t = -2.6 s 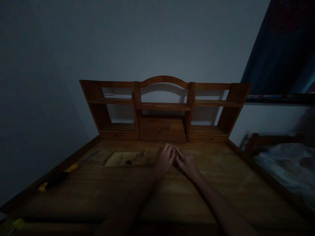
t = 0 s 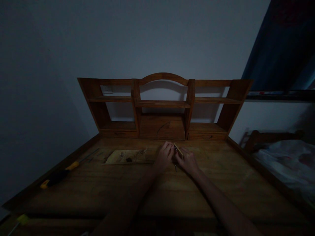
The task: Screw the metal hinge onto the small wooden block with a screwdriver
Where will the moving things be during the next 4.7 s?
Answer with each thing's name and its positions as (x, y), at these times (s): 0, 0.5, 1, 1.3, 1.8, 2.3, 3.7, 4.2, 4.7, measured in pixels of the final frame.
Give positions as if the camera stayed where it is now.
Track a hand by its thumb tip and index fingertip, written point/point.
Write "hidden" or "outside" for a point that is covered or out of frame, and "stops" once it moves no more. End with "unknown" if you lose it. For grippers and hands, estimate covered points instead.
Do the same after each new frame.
small wooden block: (179, 150) (179, 150) (178, 151) (180, 150) (181, 150) (182, 152) (182, 150) (183, 148) (185, 147)
right hand: (177, 153)/(175, 152) (177, 152)/(175, 150) (177, 153)/(174, 152) (178, 152)/(175, 149) (179, 152)/(176, 149) (181, 146)/(179, 146) (179, 147)/(179, 148) unknown

